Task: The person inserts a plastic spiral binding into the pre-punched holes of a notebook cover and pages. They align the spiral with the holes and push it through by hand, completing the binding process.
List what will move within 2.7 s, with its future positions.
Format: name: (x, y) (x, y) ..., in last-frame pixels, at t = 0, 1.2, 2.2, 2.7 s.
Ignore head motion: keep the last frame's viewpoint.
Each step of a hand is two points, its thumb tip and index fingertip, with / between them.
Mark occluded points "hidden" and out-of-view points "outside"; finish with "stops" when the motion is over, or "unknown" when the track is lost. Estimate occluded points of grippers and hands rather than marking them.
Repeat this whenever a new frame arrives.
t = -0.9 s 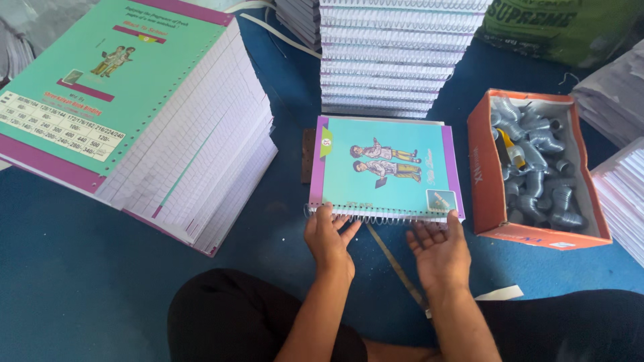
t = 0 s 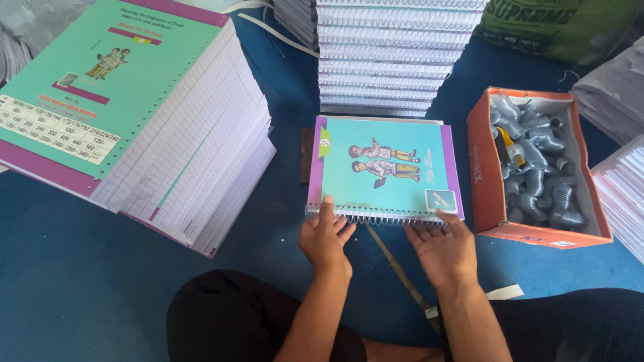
right hand: (442, 208)/(429, 206) (420, 209)/(411, 215) (461, 209)/(440, 206) (465, 207)/(444, 207)

